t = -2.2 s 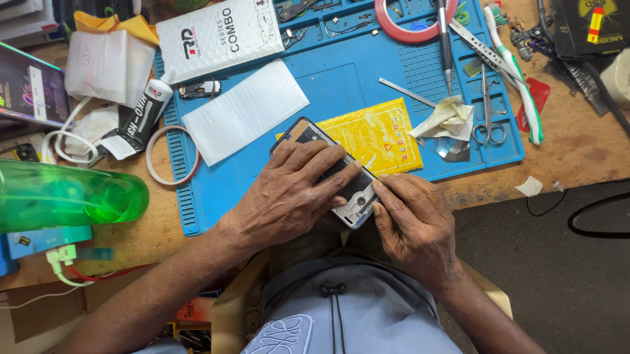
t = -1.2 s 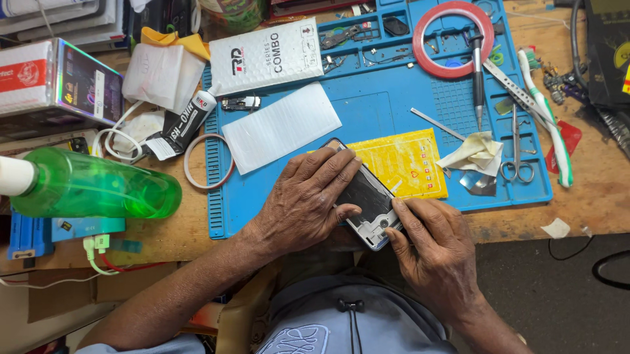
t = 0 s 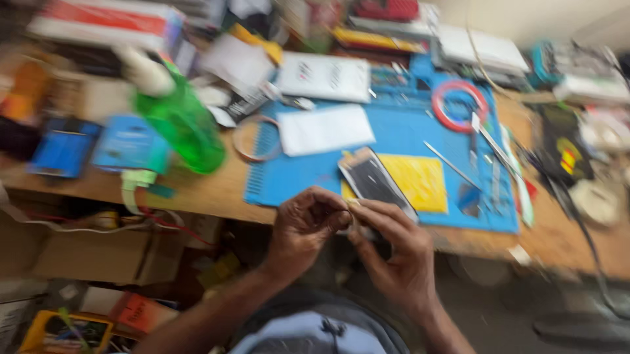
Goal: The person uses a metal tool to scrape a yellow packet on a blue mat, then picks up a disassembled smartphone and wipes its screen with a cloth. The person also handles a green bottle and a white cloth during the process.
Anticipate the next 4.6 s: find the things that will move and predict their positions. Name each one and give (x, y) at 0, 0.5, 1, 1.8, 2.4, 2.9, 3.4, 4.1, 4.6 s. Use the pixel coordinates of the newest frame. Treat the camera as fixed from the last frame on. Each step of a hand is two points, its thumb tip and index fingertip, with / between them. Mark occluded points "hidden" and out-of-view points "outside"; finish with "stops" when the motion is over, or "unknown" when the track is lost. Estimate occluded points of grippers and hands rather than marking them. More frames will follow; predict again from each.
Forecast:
disassembled smartphone: (377, 184) (377, 184) (377, 184) (377, 184) (377, 184) (369, 175) (381, 191) (373, 192) (374, 197)
small white cloth: (351, 211) (233, 79) (155, 22) (124, 13) outside (400, 177) (395, 183) (390, 189) (381, 182)
left hand: (353, 220)/(351, 211) (254, 139)/(197, 73) (185, 63)/(118, 6) (175, 55)/outside (175, 69)/(55, 14) (364, 183)/(362, 135) (378, 201)/(376, 155) (369, 201)/(372, 155) (371, 203)/(374, 156)
right hand: (362, 237)/(360, 215) (250, 77)/(247, 61) (148, 14)/(137, 7) (139, 13)/(127, 3) outside (407, 170)/(409, 164) (395, 178)/(401, 178) (391, 182)/(395, 181) (390, 184)/(398, 185)

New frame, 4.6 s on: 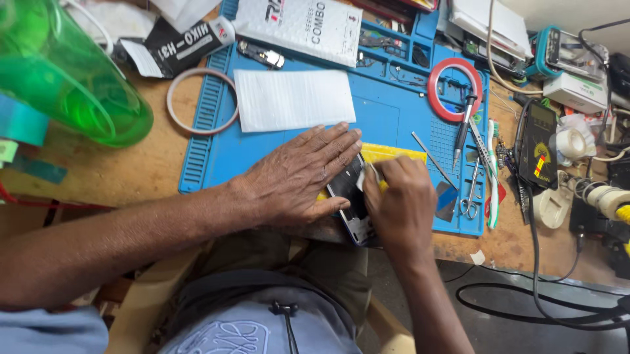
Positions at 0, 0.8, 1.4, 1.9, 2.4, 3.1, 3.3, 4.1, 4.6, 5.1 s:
small white cloth: (366, 177) (381, 205) (372, 193) (375, 192) (363, 171) (379, 198) (366, 220) (361, 157) (362, 167) (360, 159)
left hand: (348, 202)/(358, 137) (345, 207)/(354, 141) (346, 205)/(355, 141) (345, 212)/(354, 137) (342, 211)/(344, 134) (346, 219)/(347, 136) (350, 216)/(348, 139) (345, 210)/(347, 141) (344, 209)/(345, 138) (345, 207)/(343, 137)
right hand: (372, 176)/(382, 178) (377, 188)/(386, 189) (372, 179)/(382, 185) (380, 199)/(388, 200) (364, 159)/(371, 162) (387, 194)/(392, 185) (370, 219)/(377, 207) (363, 152)/(369, 150) (361, 153)/(369, 152) (359, 153)/(371, 156)

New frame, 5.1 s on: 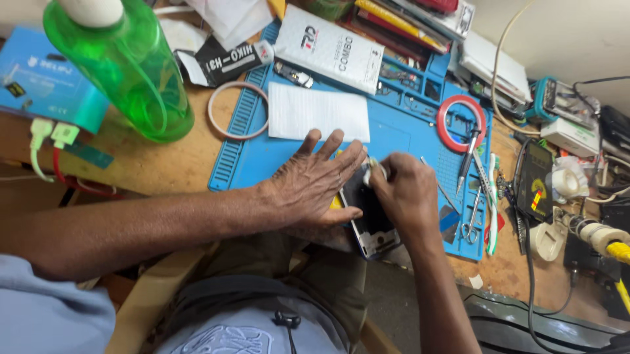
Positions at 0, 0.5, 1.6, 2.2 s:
small white cloth: (371, 170) (370, 159) (381, 198) (375, 176)
right hand: (371, 164)/(381, 168) (375, 161)/(382, 164) (387, 187)/(396, 193) (379, 170)/(387, 171)

